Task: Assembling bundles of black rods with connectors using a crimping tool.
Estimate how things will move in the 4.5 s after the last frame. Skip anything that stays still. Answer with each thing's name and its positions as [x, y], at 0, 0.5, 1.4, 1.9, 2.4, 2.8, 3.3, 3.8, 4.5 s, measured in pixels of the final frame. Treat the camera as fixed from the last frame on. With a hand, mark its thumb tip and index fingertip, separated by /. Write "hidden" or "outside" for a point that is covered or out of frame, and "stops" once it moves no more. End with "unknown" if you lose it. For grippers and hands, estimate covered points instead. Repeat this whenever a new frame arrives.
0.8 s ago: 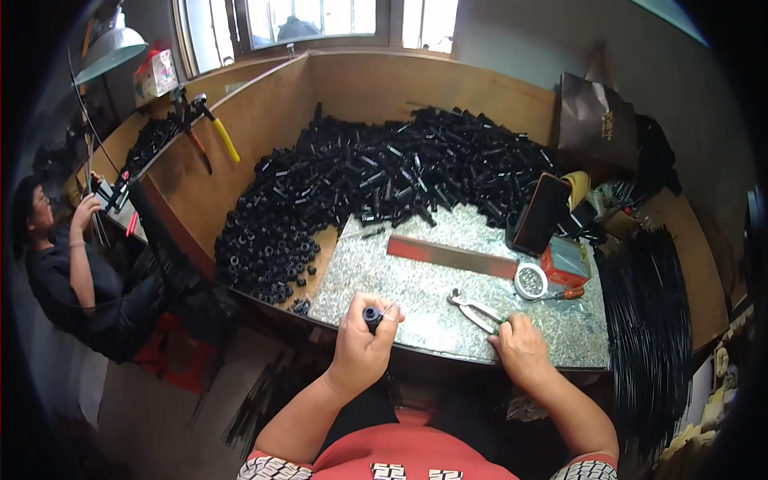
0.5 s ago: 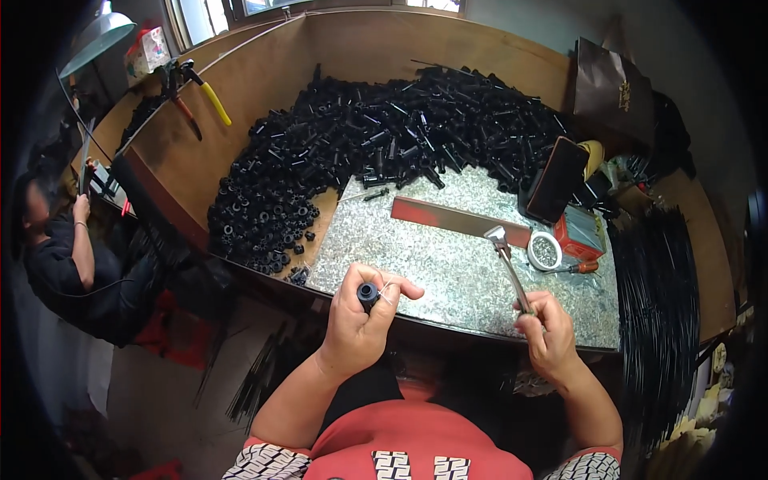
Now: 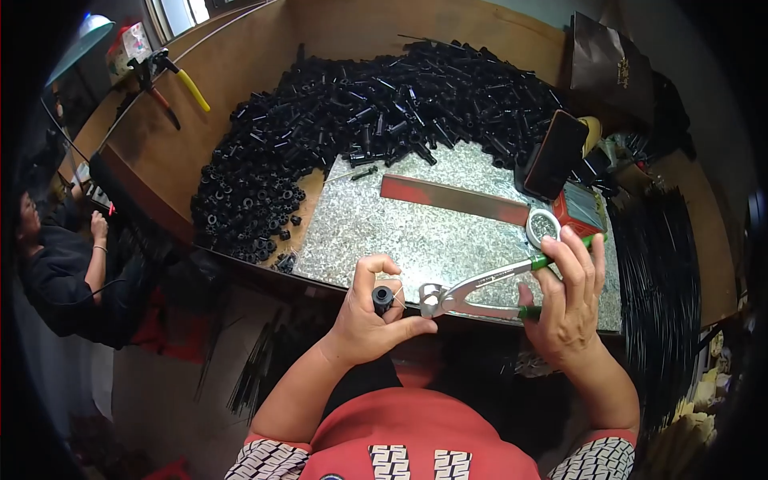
green-handled metal pincers: [482, 292] [460, 287] [447, 355] [444, 358] [445, 355] [448, 347] [443, 345] [445, 342] [521, 271]
black rod bundle with round connector: [383, 296] [383, 298] [381, 325] [381, 326] [384, 330] [390, 330] [385, 329] [388, 328] [380, 330]
left hand: [426, 315]/[393, 276] [432, 313]/[399, 266] [418, 373]/[408, 329] [409, 383]/[412, 333] [421, 380]/[417, 339] [428, 382]/[427, 321] [427, 374]/[420, 317] [428, 367]/[419, 316] [428, 353]/[410, 309]
right hand: [532, 283]/[540, 272] [513, 280]/[512, 264] [477, 399]/[479, 355] [476, 396]/[480, 358] [471, 390]/[466, 360] [486, 368]/[461, 328] [482, 367]/[454, 331] [469, 361]/[458, 333] [533, 281]/[536, 271]

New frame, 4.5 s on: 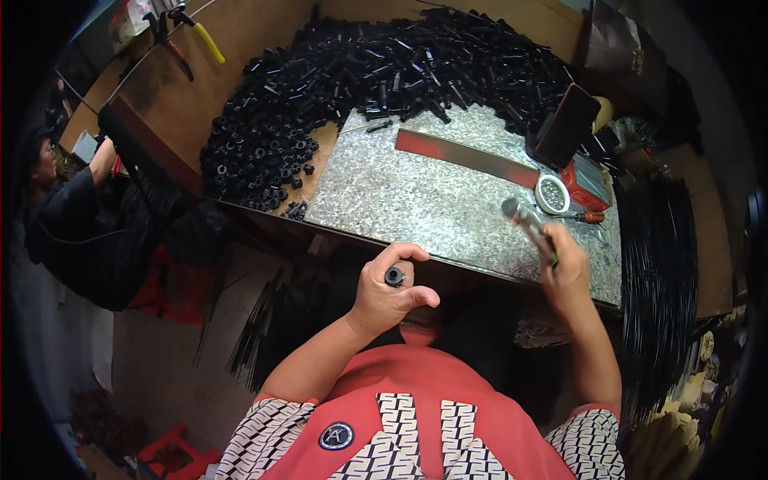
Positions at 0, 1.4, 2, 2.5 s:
green-handled metal pincers: [532, 232] [541, 162] [509, 248] [499, 269]
black rod bundle with round connector: [394, 277] [401, 285] [423, 283] [424, 287]
left hand: [441, 302]/[423, 258] [450, 316]/[422, 251] [470, 313]/[438, 242] [472, 318]/[440, 245]
right hand: [542, 242]/[546, 233] [561, 185]/[564, 182] [456, 280]/[453, 279] [447, 288]/[446, 282]

